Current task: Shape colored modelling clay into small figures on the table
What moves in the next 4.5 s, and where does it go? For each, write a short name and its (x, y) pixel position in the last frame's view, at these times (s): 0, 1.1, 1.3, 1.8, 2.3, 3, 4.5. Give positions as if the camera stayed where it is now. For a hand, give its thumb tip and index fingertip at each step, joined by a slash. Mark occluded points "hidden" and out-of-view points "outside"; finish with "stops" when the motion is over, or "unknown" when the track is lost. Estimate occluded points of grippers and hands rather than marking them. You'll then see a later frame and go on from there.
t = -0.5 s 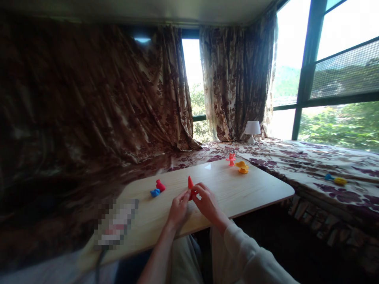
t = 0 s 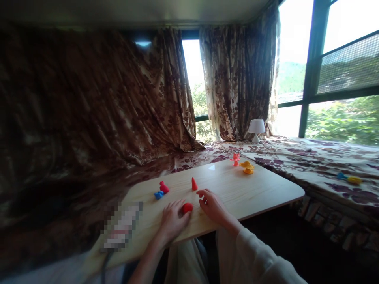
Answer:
blue clay lump: (159, 195) (187, 204) (185, 206) (183, 202) (167, 197) (159, 196) (159, 196)
small blue clay piece: hidden hidden hidden hidden (192, 193) (189, 196) (178, 223)
left hand: (189, 212)/(188, 201) (189, 205)/(191, 201) (187, 203)/(190, 206) (185, 196)/(186, 197) (172, 192)/(171, 191) (172, 184)/(176, 183) (174, 200)/(185, 191)
right hand: (196, 198)/(196, 194) (188, 209)/(183, 203) (186, 211)/(182, 208) (183, 195)/(182, 192) (190, 192)/(189, 189) (189, 194)/(189, 195) (180, 221)/(179, 229)

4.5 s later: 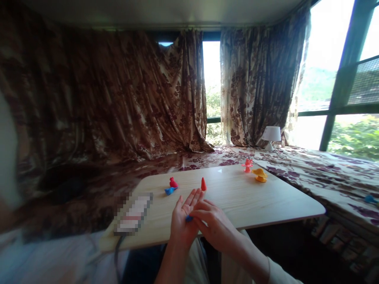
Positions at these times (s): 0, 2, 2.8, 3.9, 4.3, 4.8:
small blue clay piece: (189, 219) hidden hidden hidden (197, 215) (202, 208)
left hand: (186, 196)/(196, 189) (187, 202)/(200, 194) (179, 196)/(192, 182) (188, 189)/(200, 185) (195, 199)/(203, 192) (198, 195)/(204, 193)
right hand: (193, 216)/(191, 224) (171, 225)/(168, 202) (175, 213)/(175, 190) (179, 204)/(177, 186) (187, 198)/(185, 185) (206, 210)/(199, 205)

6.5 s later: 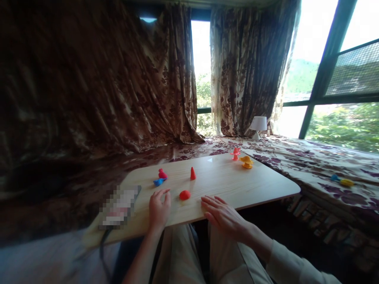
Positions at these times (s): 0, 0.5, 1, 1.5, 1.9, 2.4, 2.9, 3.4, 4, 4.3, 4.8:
small blue clay piece: hidden (203, 193) hidden hidden hidden hidden hidden (204, 200) (208, 201) (200, 194) (199, 196)
right hand: (205, 211)/(199, 201) (204, 202)/(200, 192) unknown

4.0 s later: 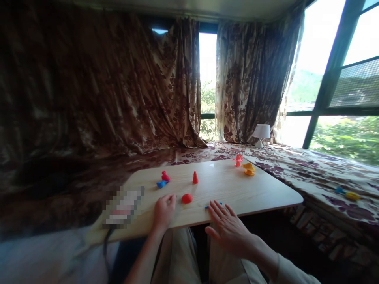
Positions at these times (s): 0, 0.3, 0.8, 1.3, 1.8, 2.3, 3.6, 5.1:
small blue clay piece: (211, 206) (203, 199) (202, 200) (201, 201) (202, 206) (204, 208) (214, 205) (211, 202)
left hand: (176, 195)/(175, 193) (176, 195)/(175, 192) (176, 195)/(175, 193) (176, 195)/(175, 193) (176, 195)/(175, 195) (176, 195)/(175, 195) (208, 202)/(211, 201) (204, 204)/(207, 205)
right hand: (204, 225)/(206, 204) (199, 208)/(202, 194) (199, 211)/(200, 197) (198, 215)/(198, 199) (201, 219)/(201, 201) (203, 221)/(202, 202) (219, 218)/(215, 202) (216, 226)/(216, 198)

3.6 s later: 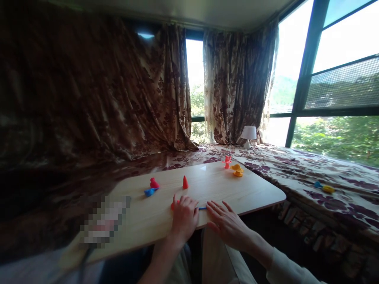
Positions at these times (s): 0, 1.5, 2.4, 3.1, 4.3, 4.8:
left hand: (197, 206)/(200, 204) (193, 208)/(196, 210) (191, 207)/(197, 207) (197, 209)/(196, 198) (207, 217)/(199, 203) (216, 221)/(207, 204)
right hand: (207, 221)/(204, 206) (205, 231)/(205, 201) (210, 210)/(205, 200) (207, 215)/(203, 202) (222, 238)/(210, 202) (225, 242)/(213, 205)

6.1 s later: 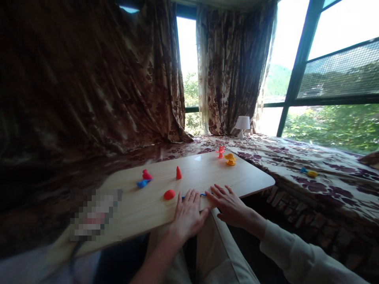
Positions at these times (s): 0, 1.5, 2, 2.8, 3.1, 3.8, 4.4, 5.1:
left hand: (208, 208)/(200, 194) (211, 214)/(201, 197) (211, 211)/(202, 194) (191, 210)/(185, 194) (191, 213)/(189, 200) (167, 203)/(167, 192) (188, 210)/(182, 198) (190, 223)/(182, 199)
right hand: (222, 217)/(206, 194) (220, 221)/(204, 198) (220, 220)/(205, 196) (221, 217)/(208, 189) (208, 235)/(198, 200) (193, 245)/(185, 205) (194, 243)/(185, 206) (194, 237)/(187, 201)

